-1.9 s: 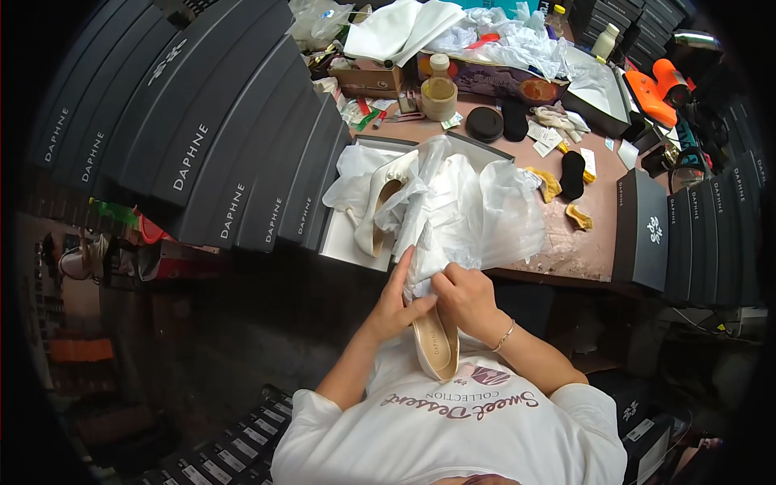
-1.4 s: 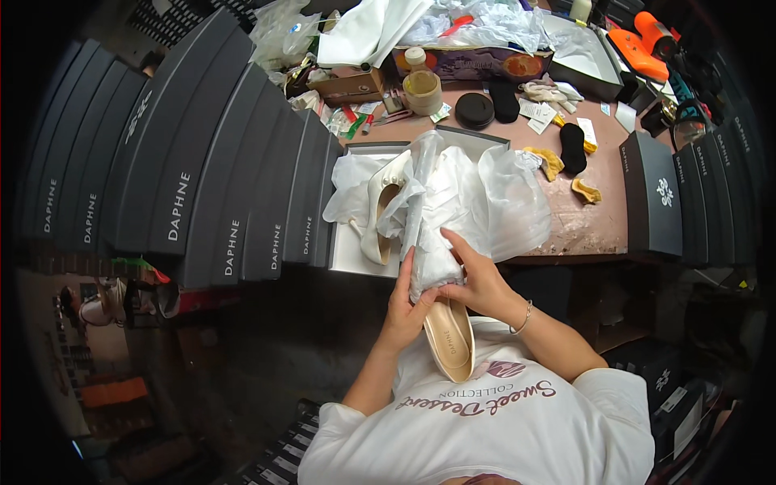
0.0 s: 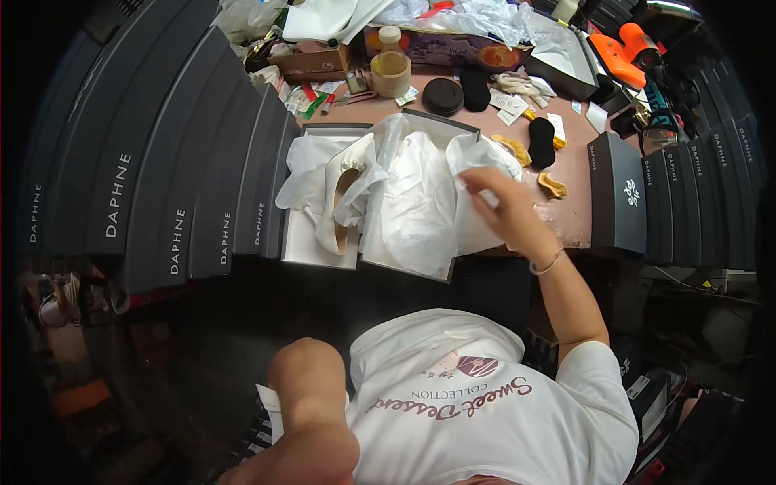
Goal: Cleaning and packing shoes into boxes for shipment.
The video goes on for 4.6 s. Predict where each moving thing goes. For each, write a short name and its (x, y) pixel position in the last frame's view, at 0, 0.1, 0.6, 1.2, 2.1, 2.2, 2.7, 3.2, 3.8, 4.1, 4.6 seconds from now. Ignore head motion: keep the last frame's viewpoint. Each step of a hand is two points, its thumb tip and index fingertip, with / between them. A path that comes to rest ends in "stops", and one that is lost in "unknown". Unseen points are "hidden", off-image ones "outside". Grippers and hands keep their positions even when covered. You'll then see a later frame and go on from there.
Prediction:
white high-heeled shoe: (343, 194) (343, 194) (343, 194) (343, 194) (343, 194) (343, 194) (351, 175) (310, 186) (361, 222) (364, 219) (422, 180)
small white tissue sheet: (410, 230) (401, 231) (391, 257) (409, 281) (434, 300) (393, 290) (349, 207) (300, 215) (383, 286) (385, 284) (431, 243)
translucent white shoe bag: (415, 194) (415, 194) (415, 194) (415, 194) (429, 201) (409, 228) (402, 240) stops
right hand: (471, 199)/(464, 177) (414, 248)/(407, 219) (420, 275)/(415, 258) (441, 242)/(441, 217) (405, 231)/(399, 225) (406, 218)/(403, 215) (436, 138)/(431, 126) (428, 168)/(427, 155) (378, 253)/(376, 246) (358, 236)/(364, 228) (438, 207)/(442, 203)

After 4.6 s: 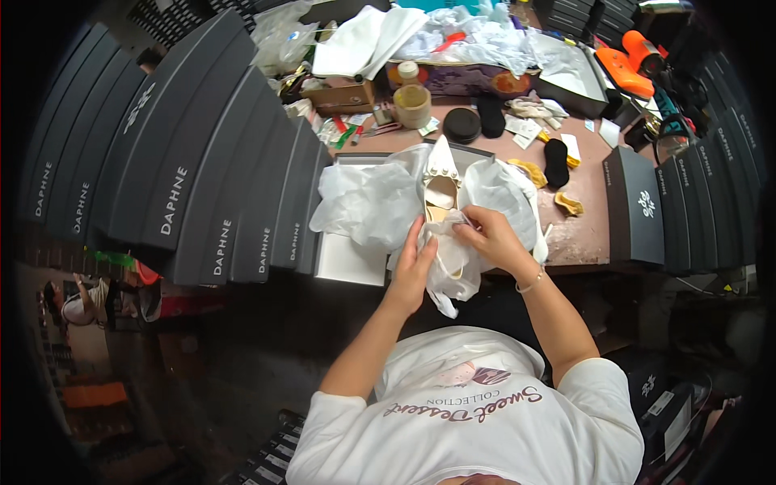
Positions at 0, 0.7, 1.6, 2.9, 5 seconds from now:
white high-heeled shoe: (441, 204) (446, 210) (440, 209) (431, 355) (420, 352)
small white tissue sheet: (451, 261) (443, 266) (520, 188) (467, 269) (433, 309)
left hand: (434, 240)/(424, 219) (410, 251)/(417, 248) (423, 240)/(424, 209) (439, 340)/(450, 298) (430, 314)/(429, 285)
right hand: (457, 228)/(461, 225) (485, 218)/(492, 198) (558, 194)/(554, 186) (479, 283)/(471, 272) (457, 327)/(441, 323)

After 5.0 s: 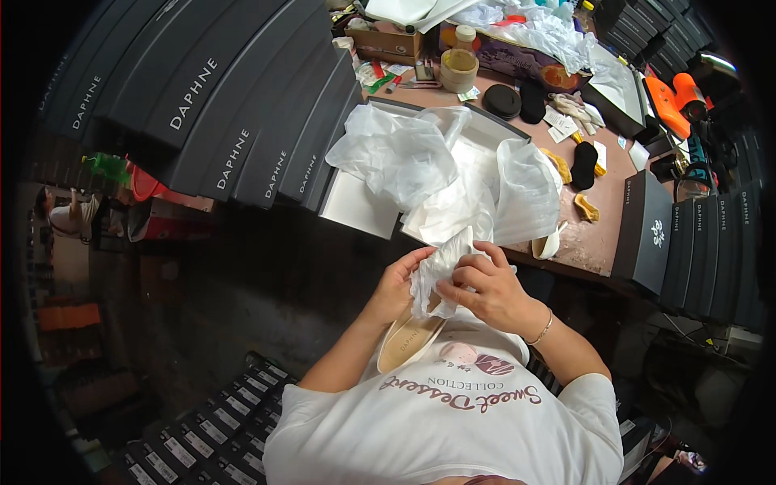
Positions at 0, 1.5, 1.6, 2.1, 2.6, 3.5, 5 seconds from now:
white high-heeled shoe: (421, 315) (399, 287) (399, 286) (397, 289) (393, 289) (419, 285) (416, 284)
small white tissue sheet: (439, 274) (407, 249) (407, 248) (407, 250) (403, 248) (408, 232) (404, 235)
translucent white shoe bag: (449, 212) (449, 212) (449, 212) (449, 212) (450, 231) (464, 209) (464, 209)
left hand: (434, 279)/(438, 249) (394, 265)/(396, 232) (395, 264)/(396, 231) (394, 266)/(399, 232) (390, 264)/(393, 231) (399, 241)/(392, 216) (397, 250)/(379, 205)
right hand: (461, 297)/(447, 290) (483, 252)/(486, 210) (479, 256)/(483, 208) (470, 240)/(469, 204) (461, 228)/(464, 209) (419, 246)/(417, 235) (487, 181)/(481, 176)

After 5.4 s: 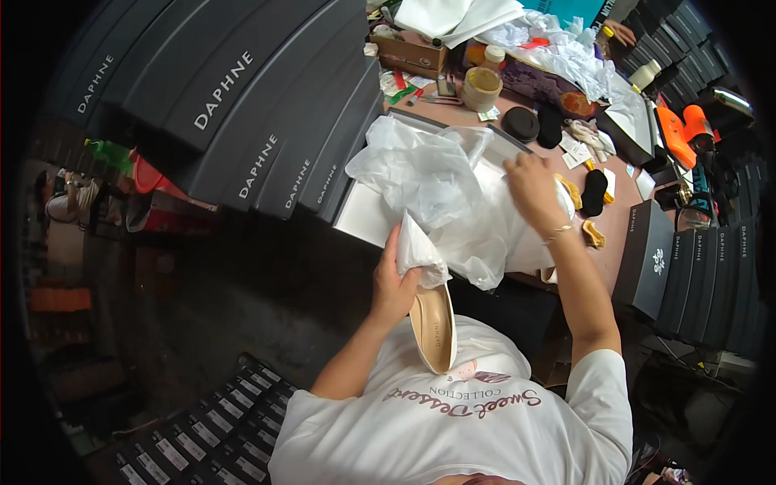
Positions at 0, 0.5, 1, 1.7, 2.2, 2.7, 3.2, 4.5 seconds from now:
white high-heeled shoe: (550, 269) (550, 269) (550, 269) (550, 269) (550, 269) (554, 229) (540, 239) (581, 218)
white high-heeled shoe: (428, 301) (442, 313) (455, 314) (465, 301) (599, 276) (616, 274) (585, 255) (618, 249)
small white tissue sheet: hidden hidden hidden hidden hidden (561, 201) (552, 212) (607, 172)
small white tissue sheet: (420, 252) (427, 249) (435, 251) (416, 222) (588, 217) (617, 238) (584, 224) (630, 205)
left hand: (416, 267)/(398, 227) (423, 272)/(406, 225) (431, 279)/(413, 229) (392, 251)/(400, 222) (550, 237)/(552, 220) (549, 266)/(534, 263) (528, 253)/(526, 253) (552, 262)/(546, 207)
right hand: (511, 182)/(509, 176) (438, 288)/(439, 277) (433, 280)/(448, 225) (423, 245)/(428, 205) (554, 296)/(569, 258) (591, 289)/(593, 275) (570, 266)/(560, 254) (598, 270)/(606, 247)

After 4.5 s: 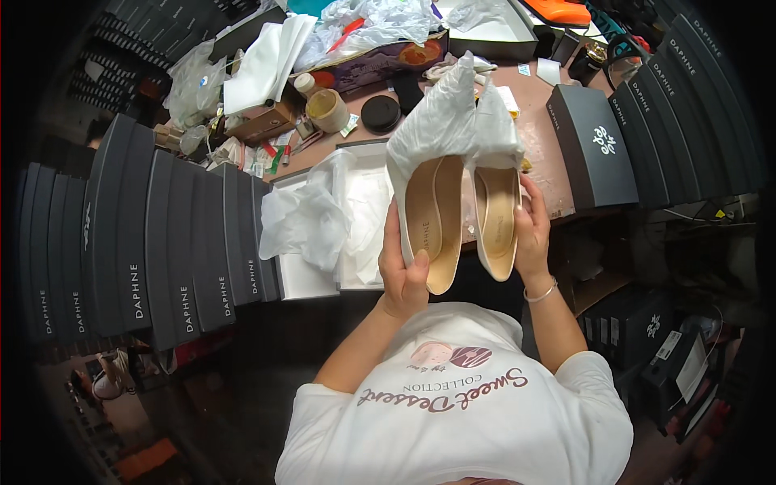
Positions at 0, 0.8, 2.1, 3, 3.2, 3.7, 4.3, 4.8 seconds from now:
white high-heeled shoe: (430, 188) (418, 186) (379, 188) (407, 197) (401, 198) (364, 195) (378, 187) (394, 229)
white high-heeled shoe: (497, 188) (438, 178) stops
small white tissue sheet: (436, 119) (437, 137) (373, 125) (419, 143) (411, 142) (351, 140) (346, 149) (342, 232)
small white tissue sheet: (495, 127) hidden hidden hidden hidden (442, 151) stops
left hand: (418, 252)/(397, 198) (403, 262)/(369, 207) (377, 243)/(361, 201) (397, 264)/(363, 213) (395, 263)/(362, 213) (345, 225)/(369, 203) (340, 233)/(344, 201) (325, 233)/(338, 219)
right hand: (515, 208)/(515, 177) (424, 287)/(422, 278) (444, 254)/(440, 261) (421, 290)/(430, 282) (421, 289)/(429, 280) (437, 261)/(430, 239) (426, 242)/(419, 209) (474, 214)/(436, 219)

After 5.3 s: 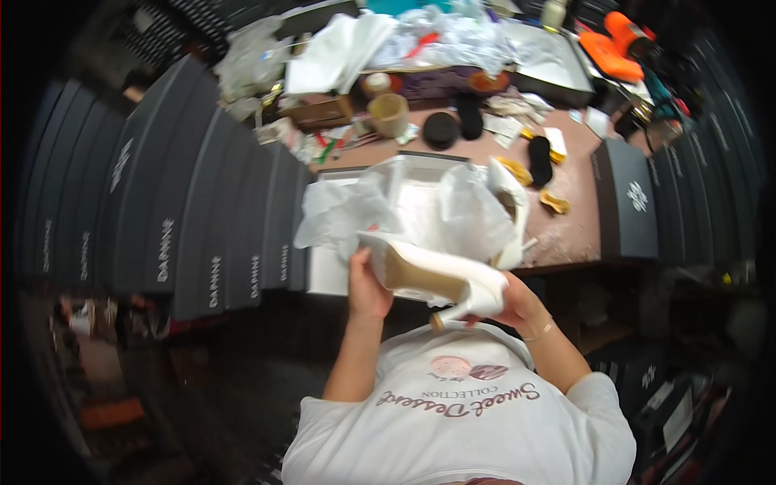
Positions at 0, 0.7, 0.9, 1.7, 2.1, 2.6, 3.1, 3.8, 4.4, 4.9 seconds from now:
white high-heeled shoe: (434, 276) (489, 251) (442, 275) (446, 234) (454, 244) (431, 220) (415, 222) (496, 276) (625, 222) (456, 193)
small white tissue sheet: (376, 252) (459, 209) (390, 244) hidden hidden hidden hidden hidden hidden hidden
translucent white shoe bag: (343, 212) (342, 221) (341, 219) (371, 214) (397, 215) (413, 221) (411, 226) (488, 285) (616, 235) (443, 207)
translucent white shoe bag: (424, 230) (424, 230) (424, 230) (424, 230) (424, 230) (424, 230) (424, 230) (424, 230) (445, 229) (317, 173)
left hand: (369, 249)/(380, 226) (334, 227)/(325, 219) (344, 237)/(332, 224) (345, 242)/(350, 225) (388, 221)/(388, 204) (473, 314)/(495, 305) (388, 261)/(379, 236) (475, 304)/(471, 246) (435, 213)/(437, 207) (350, 225)/(343, 201)
right hand: (508, 288)/(461, 276) (544, 299)/(507, 267) (511, 314)/(477, 285) (474, 244)/(445, 240) (502, 245)/(465, 253) (458, 243)/(440, 218) (406, 265)/(398, 240) (509, 299)/(491, 268) (621, 259)/(596, 206) (460, 217)/(453, 203)

